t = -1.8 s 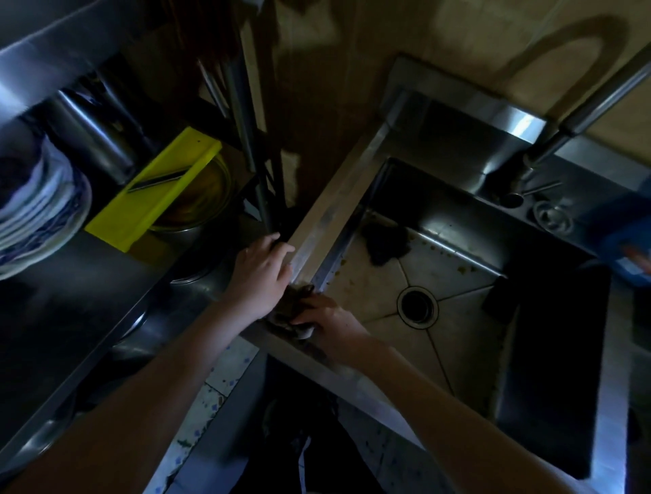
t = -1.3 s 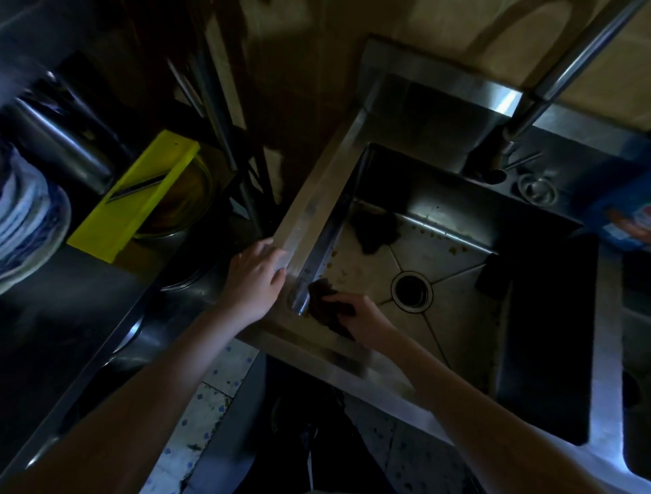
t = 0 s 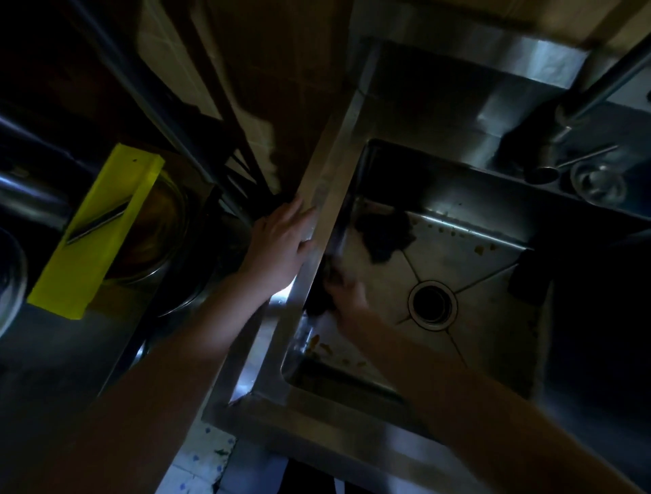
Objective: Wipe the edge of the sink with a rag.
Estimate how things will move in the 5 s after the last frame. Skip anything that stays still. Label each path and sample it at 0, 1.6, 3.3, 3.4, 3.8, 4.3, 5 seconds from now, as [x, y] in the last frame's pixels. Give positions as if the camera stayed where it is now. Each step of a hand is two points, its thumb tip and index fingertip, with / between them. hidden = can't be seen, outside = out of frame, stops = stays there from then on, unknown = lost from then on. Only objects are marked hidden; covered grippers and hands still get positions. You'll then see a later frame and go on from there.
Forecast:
dark brown rag: [322, 288] [349, 218] hidden [393, 387] [345, 376] [461, 419] [402, 435]
right hand: [324, 291]/[326, 276] [352, 207]/[354, 191] unknown

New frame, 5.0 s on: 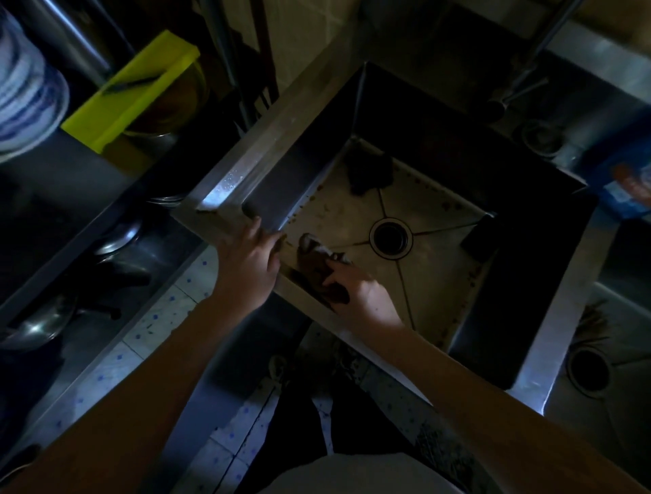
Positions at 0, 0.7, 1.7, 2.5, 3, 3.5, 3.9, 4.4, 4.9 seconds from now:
dark brown rag: [319, 267] [351, 278] [330, 273] [361, 297] [329, 273] [396, 313] [392, 303] [427, 326] [422, 320]
left hand: [277, 253]/[278, 231] [290, 243]/[284, 227] [303, 250]/[286, 223] [301, 247]/[288, 222] [300, 253]/[292, 226] [315, 280]/[308, 252] [330, 292]/[321, 263] [362, 314]/[356, 285] [373, 323]/[359, 292]
right hand: [334, 298]/[324, 282] [351, 284]/[349, 278] [337, 276]/[332, 266] [362, 300]/[358, 298] [332, 281]/[324, 276] [394, 326]/[386, 316] [393, 315]/[387, 314] [434, 337]/[420, 332] [425, 328]/[419, 313]

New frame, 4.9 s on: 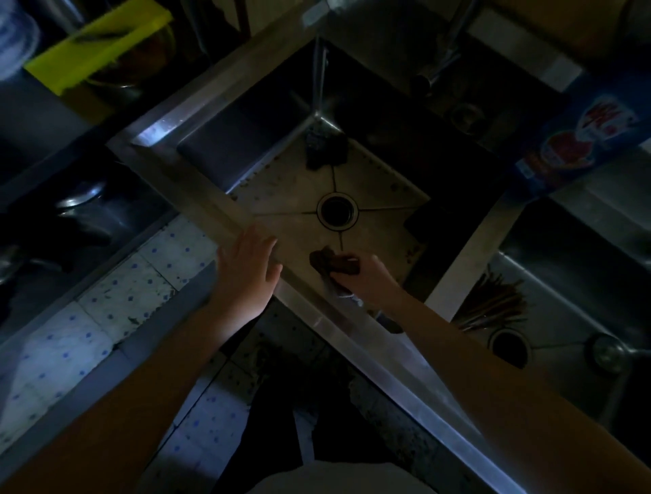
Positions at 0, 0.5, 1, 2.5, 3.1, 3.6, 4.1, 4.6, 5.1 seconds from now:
dark brown rag: [334, 268] [331, 273] [294, 247] [328, 263] [312, 261] [262, 223] [251, 209] [210, 182] [202, 166]
left hand: [279, 258]/[272, 231] [269, 251]/[264, 226] [248, 248]/[245, 227] [266, 246]/[260, 220] [245, 250]/[230, 220] [205, 216]/[194, 190] [189, 205]/[178, 178] [168, 192]/[152, 159] [159, 188]/[144, 158]
right hand: [334, 273]/[334, 262] [322, 291]/[330, 266] [279, 256]/[303, 238] [328, 271]/[330, 275] [295, 271]/[312, 264] [242, 227]/[268, 224] [239, 219]/[250, 214] [187, 178]/[223, 190] [192, 161]/[209, 180]

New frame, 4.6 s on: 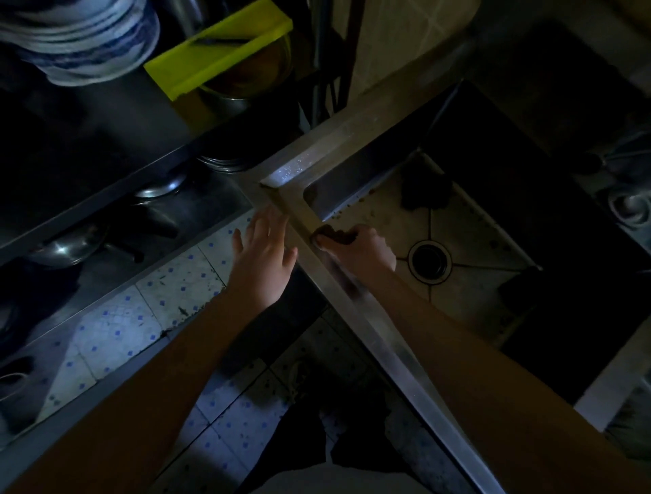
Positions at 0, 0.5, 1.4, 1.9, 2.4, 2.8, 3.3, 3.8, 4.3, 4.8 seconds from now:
dark brown rag: [334, 237] [324, 215] [321, 209] [348, 239] [384, 287] [430, 346] [478, 396] [499, 417] [544, 373] [512, 429]
left hand: [295, 248]/[284, 209] [288, 242]/[277, 207] [271, 239]/[262, 209] [296, 253]/[292, 220] [358, 288]/[357, 260] [392, 324]/[396, 307] [442, 380]/[436, 361] [457, 402]/[453, 377] [464, 403]/[460, 373] [472, 393]/[467, 366]
right hand: [315, 233]/[342, 244] [316, 209]/[327, 230] [303, 208]/[317, 218] [335, 253]/[344, 238] [381, 291]/[384, 283] [432, 342]/[427, 340] [479, 399]/[466, 383] [527, 435]/[510, 431] [557, 372]/[555, 361] [515, 420]/[540, 433]

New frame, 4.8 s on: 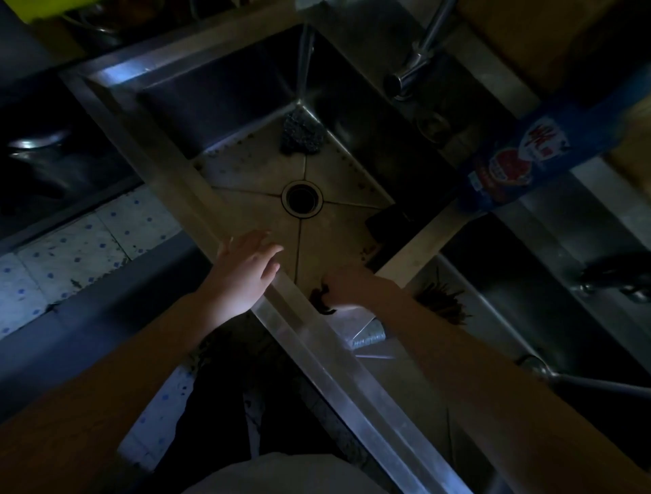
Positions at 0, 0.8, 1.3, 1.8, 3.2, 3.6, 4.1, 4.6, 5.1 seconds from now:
dark brown rag: [322, 299] [360, 262] [412, 238] [413, 236] [367, 286] [333, 309] [365, 253] [320, 299] [376, 253]
left hand: [277, 260]/[280, 243] [304, 255]/[309, 241] [311, 249]/[315, 236] [314, 246]/[317, 233] [301, 255]/[304, 242] [282, 255]/[290, 242] [264, 246]/[271, 234] [271, 253]/[276, 240] [270, 240]/[275, 227]
right hand: [329, 294]/[341, 297] [380, 290]/[370, 269] [432, 260]/[427, 241] [428, 253]/[426, 237] [385, 299]/[379, 278] [331, 335]/[343, 305] [378, 250]/[378, 244] [331, 296]/[338, 299] [391, 242]/[385, 235]

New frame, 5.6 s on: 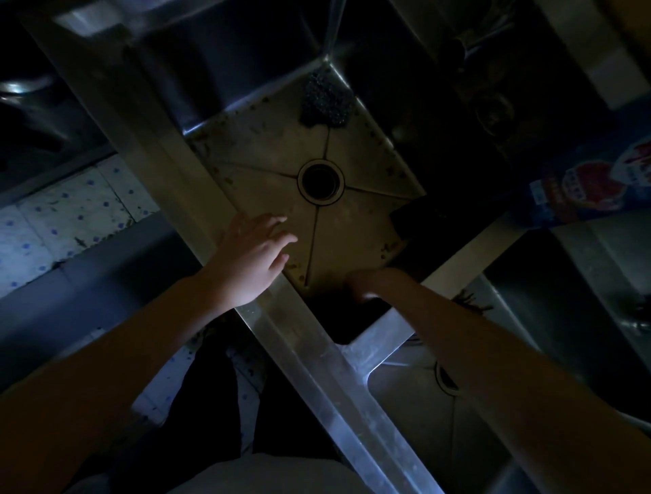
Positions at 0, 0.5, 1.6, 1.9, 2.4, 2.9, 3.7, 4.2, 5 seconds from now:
dark brown rag: [337, 307] [394, 266] [424, 236] [343, 308] [369, 287] [394, 266] [343, 244] [326, 149] [350, 72]
left hand: [286, 252]/[293, 234] [289, 249]/[297, 232] [301, 241]/[308, 227] [308, 248]/[316, 235] [314, 247]/[322, 233] [337, 259]/[344, 244] [273, 168]/[285, 155] [237, 47]/[256, 36] outside
right hand: [360, 293]/[357, 291] [407, 259]/[402, 254] [437, 233]/[439, 235] [364, 291]/[363, 286] unknown

